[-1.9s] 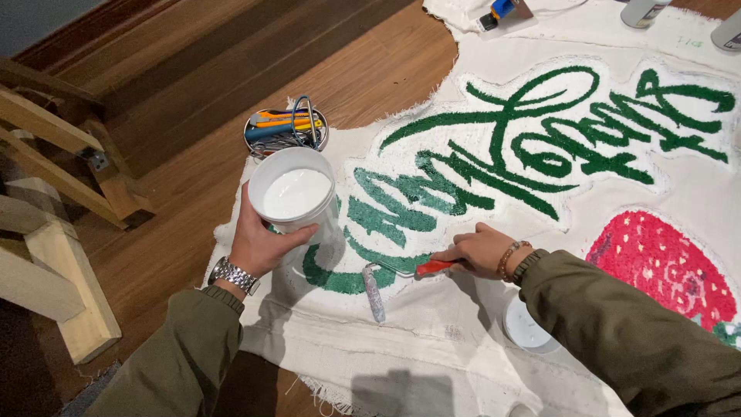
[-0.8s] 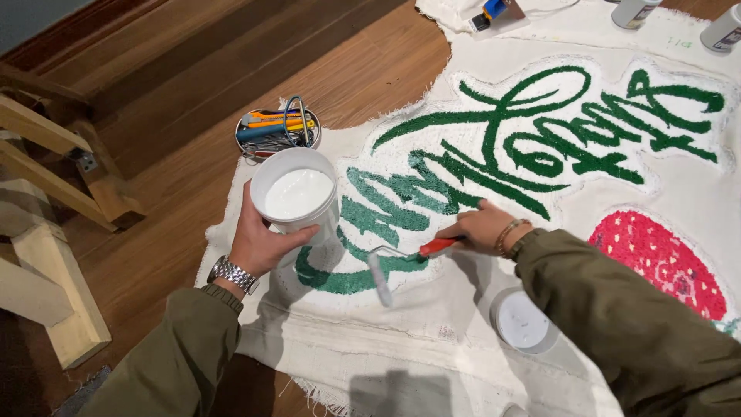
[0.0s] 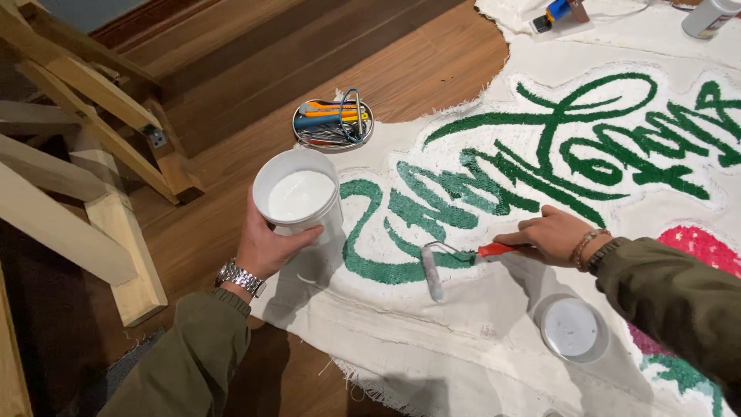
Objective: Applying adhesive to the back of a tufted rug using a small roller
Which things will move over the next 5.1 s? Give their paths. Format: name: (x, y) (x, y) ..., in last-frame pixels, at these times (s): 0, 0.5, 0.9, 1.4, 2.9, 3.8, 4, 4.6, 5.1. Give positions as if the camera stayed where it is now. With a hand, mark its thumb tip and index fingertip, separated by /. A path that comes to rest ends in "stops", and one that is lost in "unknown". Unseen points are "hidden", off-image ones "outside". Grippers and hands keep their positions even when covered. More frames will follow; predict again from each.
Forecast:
white plastic tub of adhesive: (299, 195) (280, 199) (299, 195) (347, 198) (354, 175) stops
small paint roller with red handle: (475, 254) (472, 263) (428, 240) (435, 179) (473, 284) (457, 289) (469, 288) (488, 283) (517, 231)
left hand: (320, 233)/(274, 179) (300, 233)/(256, 181) (317, 229)/(277, 177) (353, 233)/(324, 172) (367, 213)/(330, 155) (368, 216)/(333, 157) (368, 216)/(332, 158) (368, 216)/(333, 159) (367, 216)/(327, 157)
right hand: (515, 252)/(500, 242) (516, 263)/(494, 249) (467, 253)/(453, 233) (494, 226)/(471, 178) (512, 323)/(498, 291) (490, 330)/(481, 298) (501, 330)/(490, 300) (525, 324)/(512, 302) (534, 272)/(536, 248)

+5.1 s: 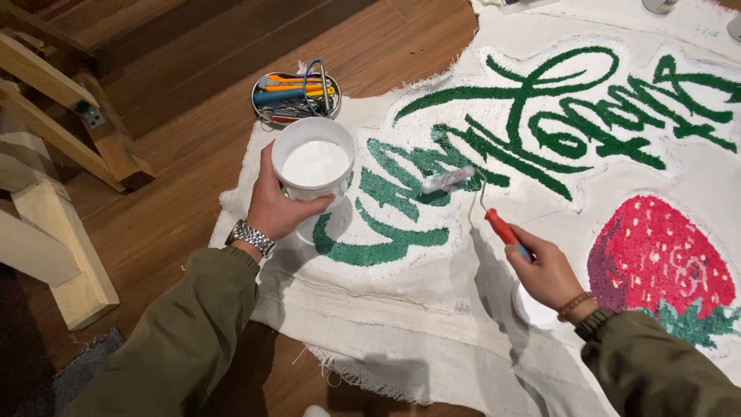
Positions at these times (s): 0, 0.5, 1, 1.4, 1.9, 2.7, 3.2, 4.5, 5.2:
white plastic tub of adhesive: (314, 161) (312, 162) (309, 163) (308, 164) (303, 163) (296, 169) (289, 169) (266, 175) (258, 175)
small paint roller with red handle: (485, 208) (470, 188) (458, 192) (472, 180) (489, 175) (454, 158) (474, 233) (448, 251) (449, 250)
left hand: (333, 198)/(286, 136) (330, 200)/(283, 140) (328, 201)/(282, 141) (327, 201)/(282, 141) (322, 201)/(279, 145) (314, 205)/(270, 148) (309, 205)/(263, 149) (289, 212)/(241, 157) (285, 211)/(234, 161)
right hand: (503, 249)/(504, 225) (492, 229)/(492, 201) (497, 223)/(480, 195) (490, 206)/(493, 191) (516, 193)/(511, 180) (482, 178)/(475, 164) (516, 236)/(499, 226) (488, 261)/(470, 241) (485, 265)/(475, 246)

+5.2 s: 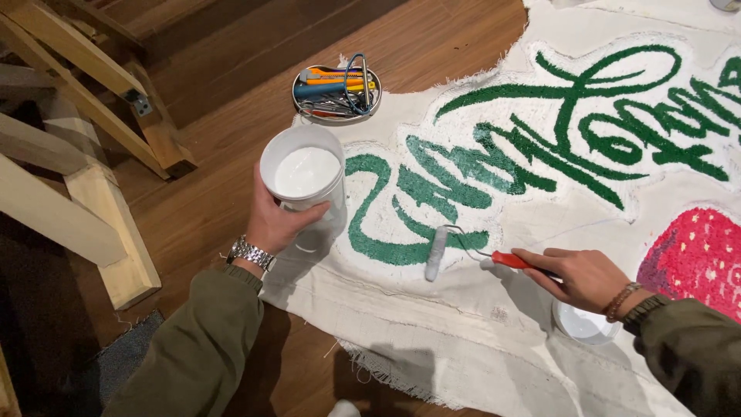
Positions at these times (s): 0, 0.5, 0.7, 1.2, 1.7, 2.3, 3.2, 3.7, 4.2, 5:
white plastic tub of adhesive: (304, 170) (298, 173) (292, 175) (282, 178) (263, 191) (256, 199) (258, 236) (263, 243) (258, 249) (258, 250)
small paint roller with red handle: (489, 255) (481, 254) (452, 250) (482, 264) (421, 241) (393, 244) (365, 224) (422, 270) (345, 211) (373, 213)
left hand: (329, 208)/(281, 155) (319, 209)/(270, 156) (315, 213)/(266, 164) (309, 213)/(255, 166) (290, 226)/(233, 182) (282, 230)/(225, 187) (286, 264)/(232, 229) (303, 275)/(255, 246) (295, 273)/(260, 251) (297, 268)/(264, 252)
right hand: (528, 273)/(517, 253) (523, 273)/(504, 245) (488, 273)/(477, 254) (523, 291)/(500, 266) (458, 269)/(437, 244) (426, 271)/(408, 242) (392, 257)/(380, 230) (458, 305)/(432, 273) (375, 237)/(358, 216) (407, 242)/(385, 219)

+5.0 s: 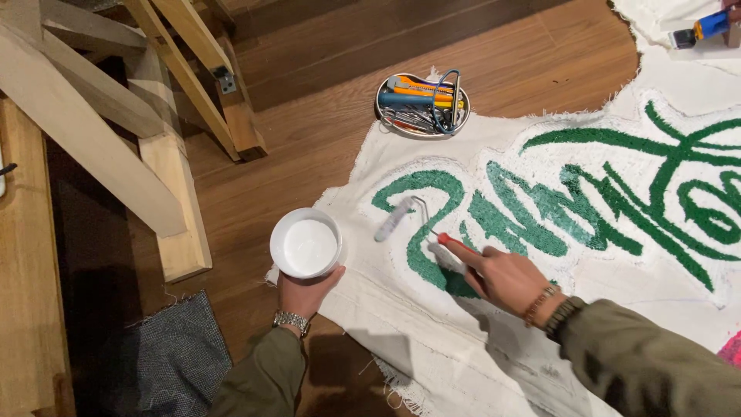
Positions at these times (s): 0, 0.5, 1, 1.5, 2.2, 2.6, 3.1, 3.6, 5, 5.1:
white plastic tub of adhesive: (308, 244) (308, 244) (306, 242) (304, 239) (297, 239) (299, 231) (353, 216) (456, 214) (467, 195) (451, 195)
small paint roller with red handle: (435, 234) (398, 201) (482, 307) (506, 309) (564, 302) (544, 271) (649, 305) (590, 253) (667, 236) (641, 233)
left hand: (344, 272)/(312, 247) (345, 271)/(311, 248) (342, 269)/(313, 246) (344, 268)/(312, 244) (336, 266)/(295, 239) (333, 261)/(288, 229) (379, 256)/(341, 206) (457, 264)/(425, 186) (479, 251)/(443, 176) (463, 251)/(426, 181)
right hand: (467, 274)/(446, 243) (420, 235)/(405, 208) (513, 354)/(492, 308) (547, 349)/(522, 313) (625, 324)/(581, 301) (587, 294)/(559, 270) (713, 331)/(674, 302) (648, 315)/(628, 274) (699, 277)/(692, 254) (664, 269)/(660, 252)

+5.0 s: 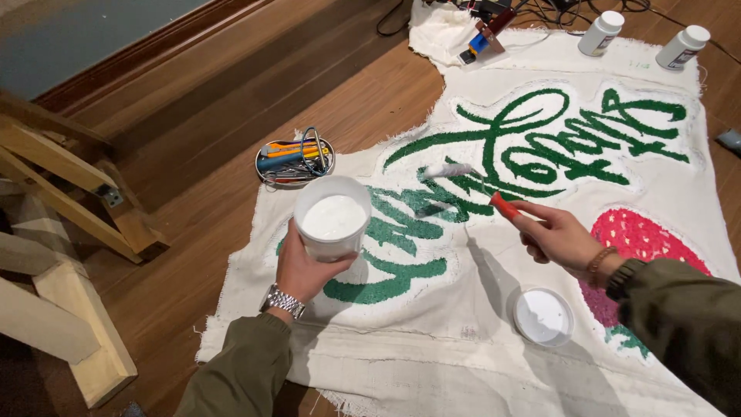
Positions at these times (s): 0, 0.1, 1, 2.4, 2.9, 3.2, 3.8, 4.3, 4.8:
white plastic tub of adhesive: (332, 219) (322, 224) (309, 182) (312, 165) (299, 194) (304, 194) (313, 209) (370, 206) (415, 192)
small paint roller with red handle: (489, 196) (482, 200) (420, 159) (433, 180) (461, 174) (408, 174) (422, 178) (510, 142) (488, 176)
left hand: (357, 258)/(311, 211) (346, 263)/(300, 220) (328, 218)/(292, 182) (351, 195)/(312, 166) (341, 220)/(297, 196) (349, 217)/(287, 201) (352, 236)/(306, 211) (393, 237)/(347, 197) (427, 227)/(387, 183)
right hand: (516, 216)/(510, 202) (505, 220)/(501, 209) (427, 183)/(432, 172) (459, 199)/(440, 179) (493, 173)/(475, 170) (437, 172)/(421, 167) (450, 170)/(434, 169) (558, 146)/(535, 128) (547, 183)/(522, 173)

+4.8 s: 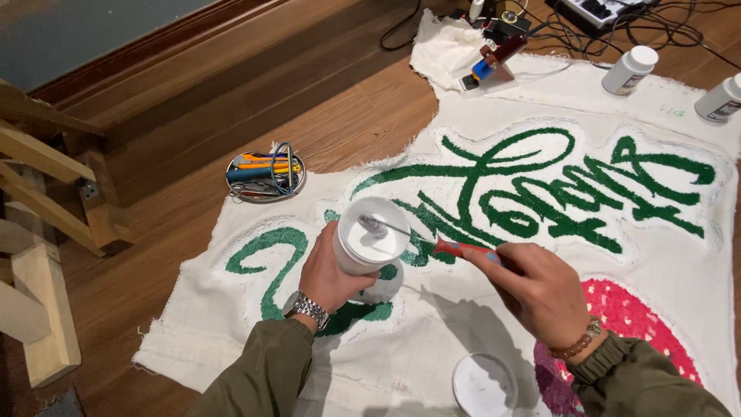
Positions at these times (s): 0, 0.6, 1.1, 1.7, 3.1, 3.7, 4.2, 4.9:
white plastic tub of adhesive: (370, 237) (367, 234) (337, 233) (328, 236) (315, 238) (312, 239) (313, 238) (303, 240)
small paint roller with red handle: (432, 244) (453, 231) (463, 223) (458, 235) (496, 263) (473, 261) (448, 241) (435, 218)
left hand: (375, 278)/(343, 224) (377, 274)/(342, 220) (358, 272)/(317, 228) (351, 273)/(306, 227) (339, 276)/(296, 229) (337, 277)/(293, 231) (342, 274)/(291, 232) (332, 275)/(285, 238)
right hand: (496, 263)/(466, 251) (493, 269)/(490, 242) (486, 254)/(488, 239) (479, 265)/(481, 249) (527, 296)/(525, 274) (507, 290)/(500, 269) (476, 266)/(472, 249) (457, 248)/(453, 228)

